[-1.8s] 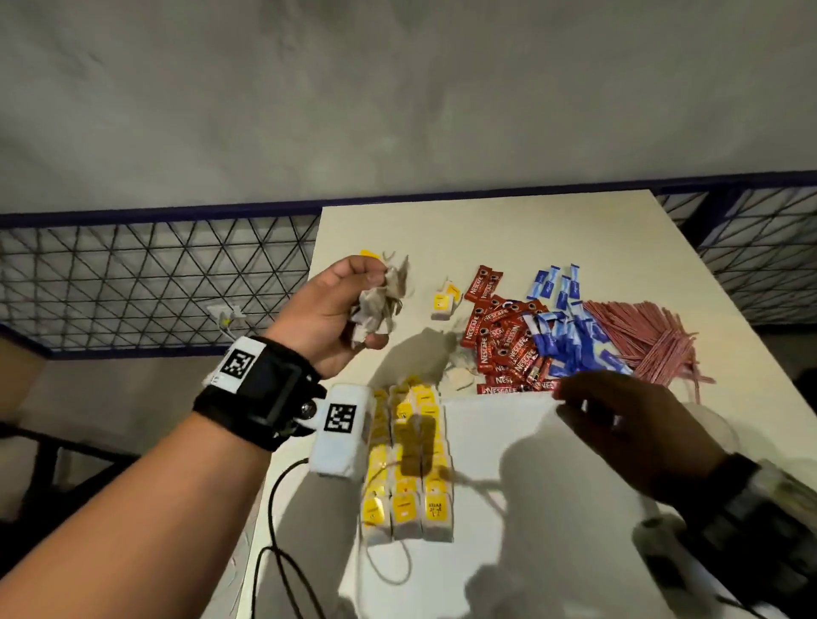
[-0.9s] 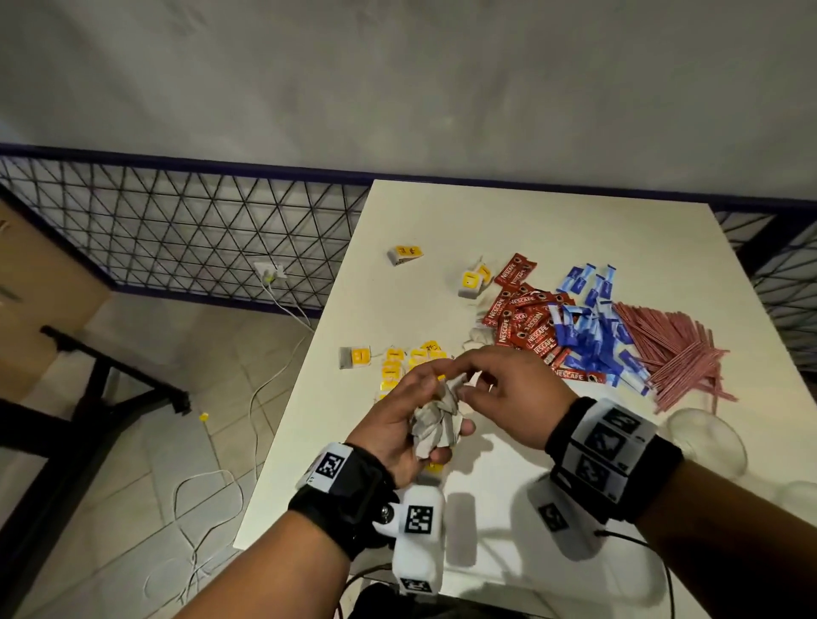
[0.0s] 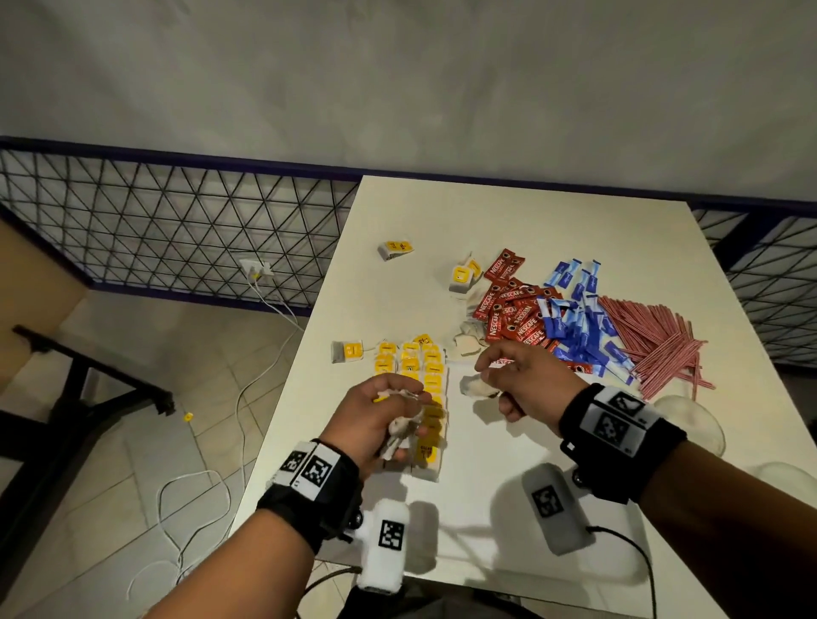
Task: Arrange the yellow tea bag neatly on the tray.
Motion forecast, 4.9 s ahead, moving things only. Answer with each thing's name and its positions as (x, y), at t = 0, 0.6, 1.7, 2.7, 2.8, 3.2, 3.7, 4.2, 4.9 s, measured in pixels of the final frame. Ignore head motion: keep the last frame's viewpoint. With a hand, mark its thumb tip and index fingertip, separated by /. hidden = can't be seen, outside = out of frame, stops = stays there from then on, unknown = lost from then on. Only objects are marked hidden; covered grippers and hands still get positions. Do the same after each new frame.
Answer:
bunch of yellow-tagged tea bags: (400, 433) (413, 402) (333, 469) (352, 482) (352, 481) (352, 470) (352, 471) (356, 448) (372, 486)
yellow-tagged tea bag: (480, 387) (453, 373) (425, 476) (426, 471) (425, 471) (417, 475) stops
yellow-tagged tea bag: hidden hidden hidden hidden hidden hidden (370, 425) (371, 418) (391, 447)
left hand: (418, 407)/(421, 390) (440, 404)/(456, 382) (353, 474)/(379, 458) (372, 484)/(396, 466) (373, 483)/(397, 466) (375, 467)/(367, 404) (378, 471)/(377, 404) (373, 409)/(369, 414) (383, 446)/(380, 454)
right hand: (484, 373)/(478, 375) (459, 352)/(457, 354) (422, 461)/(421, 462) (423, 449)/(431, 447) (421, 450)/(432, 449) (379, 420)/(373, 424) (373, 398)/(373, 406) (375, 386)/(369, 395) (387, 428)/(386, 429)

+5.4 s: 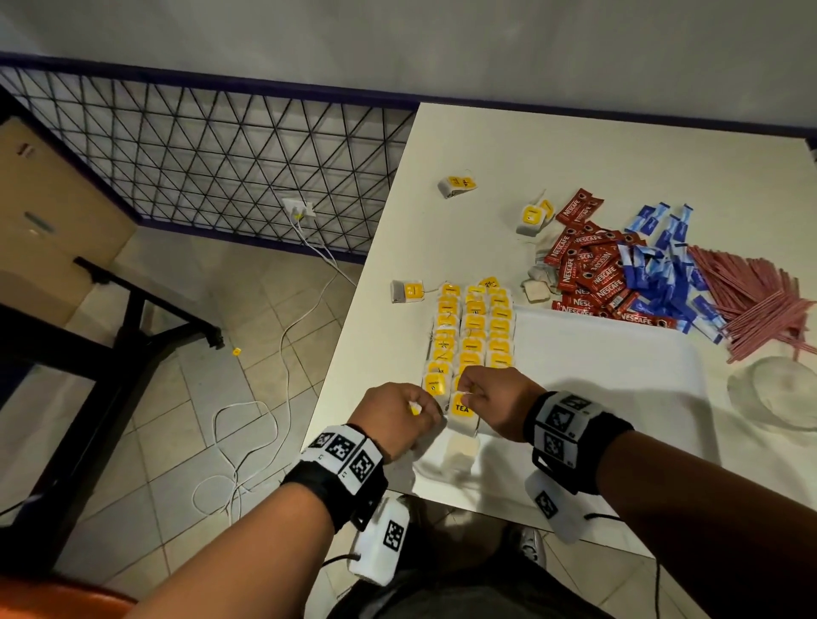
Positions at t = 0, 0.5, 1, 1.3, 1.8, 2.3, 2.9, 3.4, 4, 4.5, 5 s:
bunch of yellow-tagged tea bags: (417, 413) (415, 414) (413, 414) (418, 413) (413, 398) (407, 379) (411, 414) (416, 409) (424, 401) (457, 420) (463, 418)
yellow-tagged tea bag: (463, 412) (473, 398) (460, 414) (463, 409) stops
yellow-tagged tea bag: hidden hidden hidden hidden hidden (440, 358) (432, 410) (434, 400) hidden hidden hidden
left hand: (436, 413)/(439, 421) (452, 466)/(453, 453) (411, 421)/(401, 424) (417, 418)/(404, 419) (440, 396)/(429, 407) (442, 377)/(437, 383) (427, 423)/(424, 417) (431, 406)/(416, 407) (385, 330)/(450, 372) (424, 319)/(487, 373) (457, 325)/(497, 369)
right hand: (460, 392)/(460, 391) (476, 376)/(474, 375) (460, 396)/(458, 396) (465, 391)/(465, 391) (442, 377)/(440, 374) (434, 371)/(427, 349) (437, 394)/(433, 397) (433, 391)/(443, 389) (454, 363)/(448, 364) (476, 402)/(450, 375) (480, 398)/(469, 390)

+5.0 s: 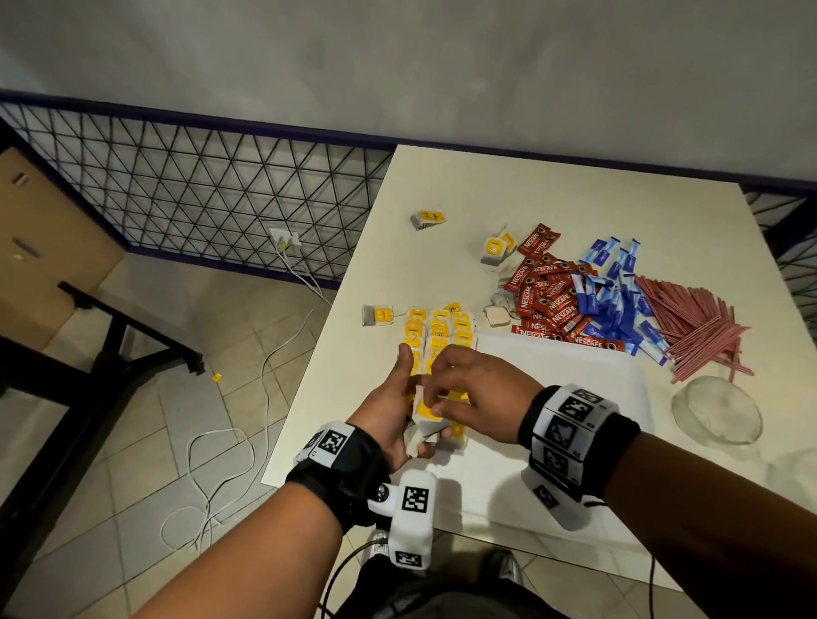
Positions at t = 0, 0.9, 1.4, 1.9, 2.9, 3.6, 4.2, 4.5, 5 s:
bunch of yellow-tagged tea bags: (417, 431) (420, 420) hidden hidden hidden hidden (415, 432) (415, 435) (405, 419)
yellow-tagged tea bag: (429, 410) (434, 379) (447, 369) (455, 451) (454, 434) (452, 442) stops
yellow-tagged tea bag: hidden hidden hidden hidden hidden hidden hidden (423, 401) (415, 382)
left hand: (412, 343)/(451, 386) (413, 341)/(447, 380) (454, 370)/(449, 355) (434, 446)/(432, 443) (450, 459)/(454, 451) (448, 460)/(449, 450) (388, 356)/(448, 393) (380, 343)/(441, 382) (420, 380)/(429, 370)
right hand: (430, 411)/(421, 403) (444, 359)/(439, 358) (445, 346)/(447, 345) (454, 435)/(456, 442) (460, 442)/(450, 428) (470, 403)/(474, 395) (443, 378)/(435, 381) (413, 401)/(407, 381) (426, 385)/(424, 374)

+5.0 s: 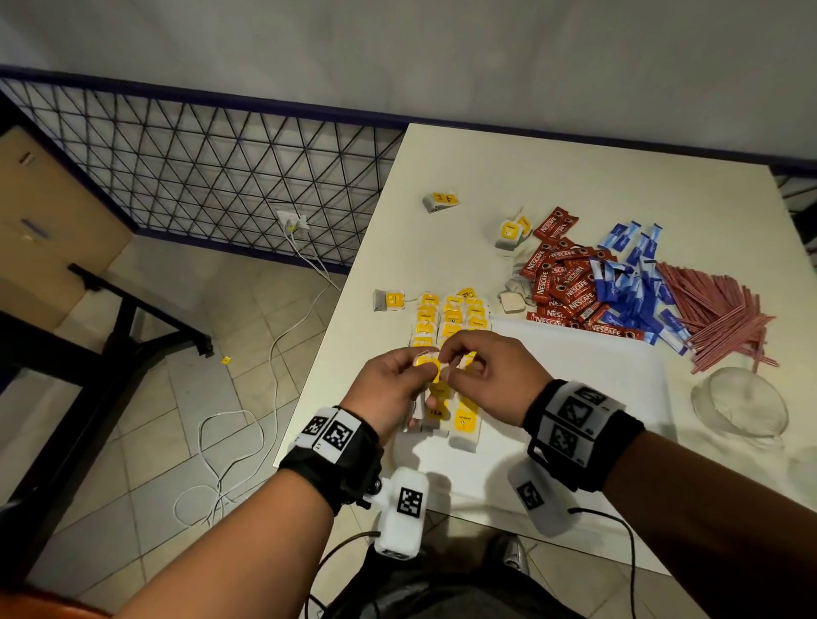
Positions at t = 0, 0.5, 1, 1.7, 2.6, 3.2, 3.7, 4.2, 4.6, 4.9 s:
bunch of yellow-tagged tea bags: (419, 406) (414, 386) hidden hidden (390, 406) (399, 386) hidden hidden hidden hidden
yellow-tagged tea bag: (430, 369) (440, 377) (435, 414) (437, 421) stops
yellow-tagged tea bag: hidden hidden hidden hidden (397, 391) (413, 377) (406, 414) (406, 418) (406, 408) (406, 407)
left hand: (435, 367)/(444, 357) (451, 394)/(447, 376) (430, 415)/(403, 427) (427, 427)/(427, 439) (367, 339)/(404, 355) (435, 390)/(415, 374) (400, 418)/(388, 420) (400, 429)/(392, 424) (408, 426)/(413, 415) (408, 425)/(414, 414)
right hand: (442, 372)/(439, 361) (447, 356)/(448, 358) (441, 393)/(433, 400) (442, 405)/(441, 408) (399, 378)/(402, 381) (422, 351)/(415, 346) (406, 398)/(408, 401) (407, 408)/(413, 406) (432, 436)/(437, 423) (430, 433)/(430, 415)

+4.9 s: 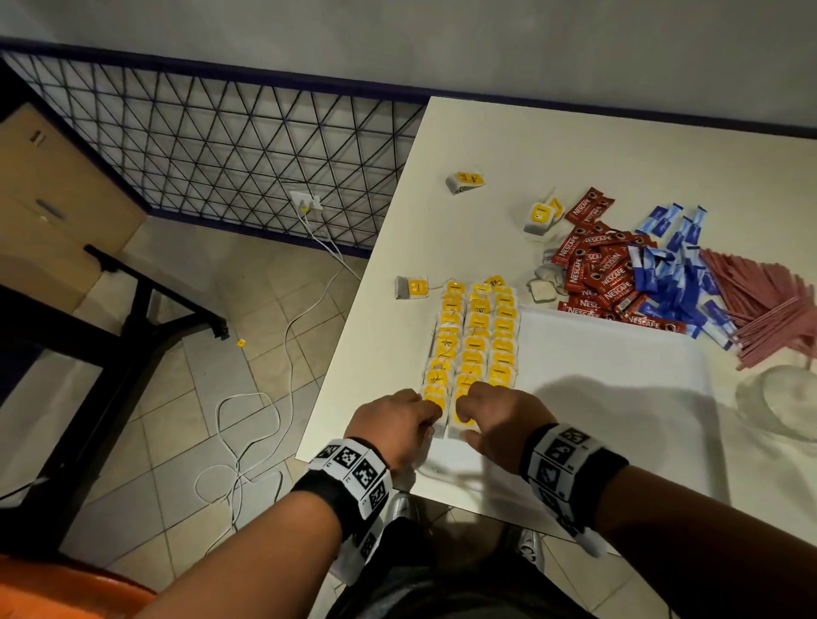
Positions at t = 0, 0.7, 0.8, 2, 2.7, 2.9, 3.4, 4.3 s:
yellow-tagged tea bag: hidden hidden hidden (499, 388) (493, 424) (496, 441) stops
left hand: (434, 420)/(440, 408) (439, 382)/(436, 393) (393, 349)/(421, 370) (431, 371)/(446, 369) (486, 428)/(458, 438) (491, 448)/(470, 455) (486, 447)/(468, 456) (461, 404)/(454, 413)
right hand: (458, 429)/(457, 410) (455, 407)/(462, 405) (468, 379)/(468, 385) (498, 369)/(485, 361) (496, 401)/(499, 407) (496, 421)/(500, 427) (495, 413)/(497, 419) (457, 382)/(468, 386)

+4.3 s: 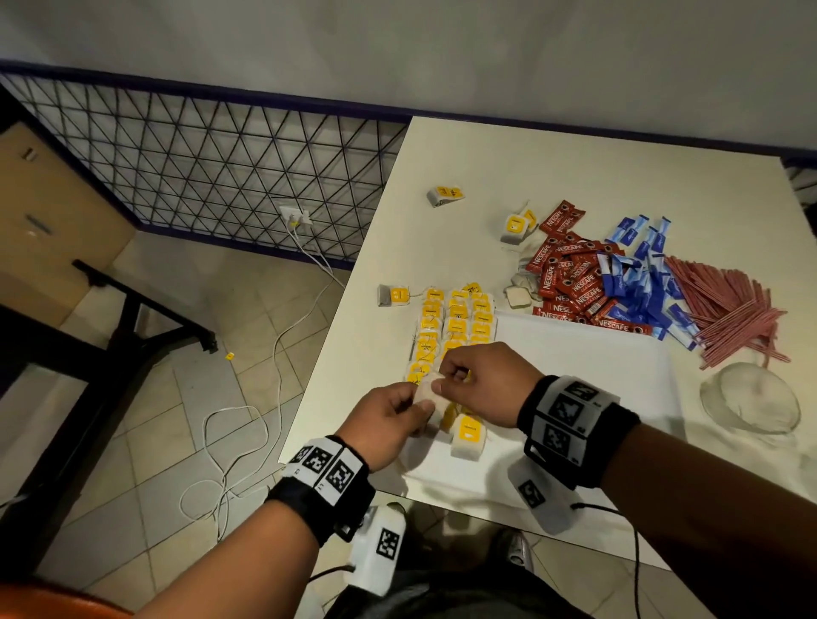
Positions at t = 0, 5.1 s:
yellow-tagged tea bag: (431, 398) (495, 354)
small clump of yellow-tagged tea bags: (518, 226) (533, 203)
left hand: (436, 402)/(430, 412) (528, 210)/(531, 216)
right hand: (432, 381)/(442, 384) (634, 255)/(622, 237)

